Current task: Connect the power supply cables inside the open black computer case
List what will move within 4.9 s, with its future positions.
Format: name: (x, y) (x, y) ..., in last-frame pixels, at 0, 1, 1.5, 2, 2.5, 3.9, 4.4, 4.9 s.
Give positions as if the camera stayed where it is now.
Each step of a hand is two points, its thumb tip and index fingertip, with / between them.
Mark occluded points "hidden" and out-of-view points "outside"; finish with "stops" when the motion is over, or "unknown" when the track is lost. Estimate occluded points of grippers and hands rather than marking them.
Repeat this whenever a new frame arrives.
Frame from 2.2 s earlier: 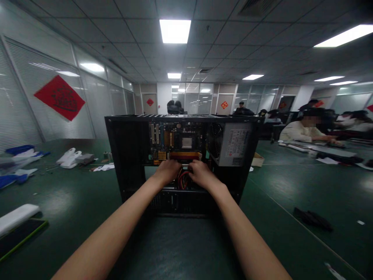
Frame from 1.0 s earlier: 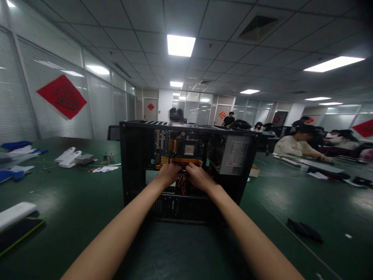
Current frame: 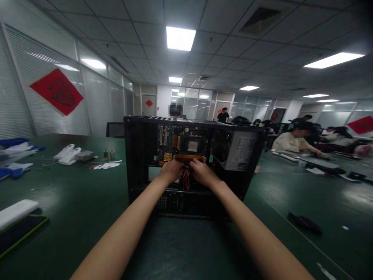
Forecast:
open black computer case: (191, 165) (191, 165) (191, 165) (191, 170) (181, 168) hidden (157, 185) (163, 182)
multicolored power cable bundle with black connector: (186, 177) (190, 176) (193, 177) (177, 175) stops
left hand: (184, 169)/(185, 169) (186, 169)/(185, 170) (183, 169)/(184, 168) (181, 178)/(178, 185) (165, 163)/(163, 173) unknown

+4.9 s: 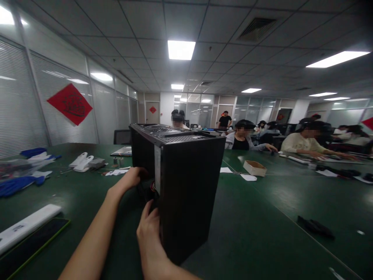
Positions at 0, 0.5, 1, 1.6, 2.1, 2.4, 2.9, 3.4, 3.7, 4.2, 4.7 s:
open black computer case: (172, 187) (184, 170) (187, 164) (186, 168) stops
multicolored power cable bundle with black connector: (153, 187) (153, 187) (153, 187) (153, 187) (179, 181) (181, 174) (187, 168) (188, 166) (188, 168) (187, 165) (187, 163)
left hand: (138, 179)/(148, 176) (162, 185)/(165, 181) (172, 184)/(172, 182) (169, 193)/(171, 195) (174, 190)/(174, 186) (183, 183)/(185, 169) (188, 175)/(193, 162) (188, 176)/(194, 155) (187, 179)/(192, 158) (184, 173)/(194, 156) (182, 170)/(191, 149)

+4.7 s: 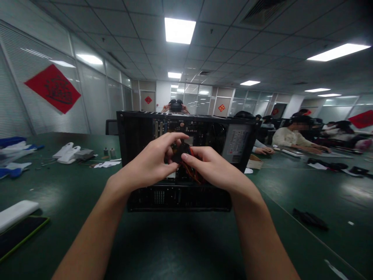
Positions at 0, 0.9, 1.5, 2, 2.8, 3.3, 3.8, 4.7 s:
multicolored power cable bundle with black connector: (184, 156) (193, 151) (188, 156) (194, 158) (206, 151) (200, 151) (193, 167) (192, 171)
left hand: (178, 163)/(189, 139) (185, 167)/(191, 138) (183, 170)/(192, 144) (191, 178)/(195, 149) (186, 154)/(193, 142) (183, 151)/(189, 144) (181, 162)/(184, 159) (180, 165)/(183, 163)
right hand: (180, 156)/(183, 167) (186, 163)/(184, 165) (184, 167)/(181, 168) (191, 173)/(189, 174) (191, 149)/(188, 152) (200, 141)/(191, 131) (197, 163)/(191, 160) (192, 169)/(192, 167)

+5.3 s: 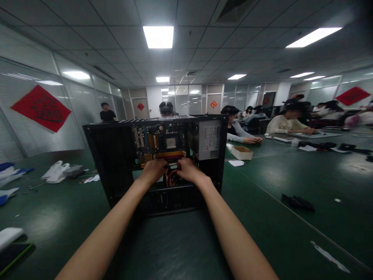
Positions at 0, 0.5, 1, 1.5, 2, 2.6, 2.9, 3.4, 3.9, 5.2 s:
left hand: (166, 169)/(169, 166) (167, 168)/(168, 166) (167, 169)/(169, 167) (167, 167)/(169, 167) (166, 167)/(166, 168) (166, 167)/(167, 167) (166, 167)/(166, 167) (166, 167)/(168, 167) (167, 166)/(168, 168) (166, 192)/(157, 193)
right hand: (179, 171)/(178, 170) (179, 171)/(178, 170) (179, 172)/(178, 170) (178, 172)/(178, 170) (178, 171)/(178, 170) (178, 170)/(177, 168) (177, 165)/(174, 166) (177, 166)/(174, 166) (178, 167)/(175, 166) (185, 189)/(196, 187)

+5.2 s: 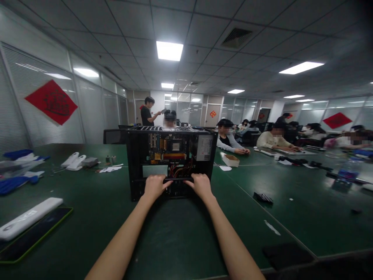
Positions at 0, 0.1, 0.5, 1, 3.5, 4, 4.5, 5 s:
open black computer case: (171, 164) (172, 164) (171, 165) (172, 167) hidden hidden (159, 178) (170, 164)

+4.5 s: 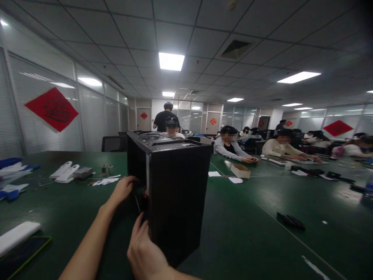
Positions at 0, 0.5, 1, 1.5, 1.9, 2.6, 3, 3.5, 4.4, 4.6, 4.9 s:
open black computer case: (163, 194) (177, 177) (177, 173) (178, 175) (178, 175) (180, 175) stops
multicolored power cable bundle with black connector: (146, 195) (146, 195) (146, 195) (146, 195) (146, 195) (146, 195) (146, 195) (177, 185) (175, 180) (179, 172) (191, 160)
left hand: (131, 183)/(139, 181) (161, 192)/(158, 187) (166, 193)/(162, 192) (162, 200)/(161, 194) (163, 202)/(162, 196) (169, 201)/(164, 194) (171, 201)/(164, 195) (176, 188)/(173, 181) (176, 188)/(175, 177) (182, 180)/(181, 165) (191, 166)/(190, 151)
right hand: (127, 244)/(133, 226) (196, 203)/(191, 194) (203, 193)/(205, 192) (201, 195)/(207, 191) (200, 195)/(207, 192) (198, 193)/(206, 193) (198, 194)/(206, 195) (198, 194)/(206, 195) (174, 180)/(176, 181) (182, 168)/(180, 170) (197, 161)/(195, 160)

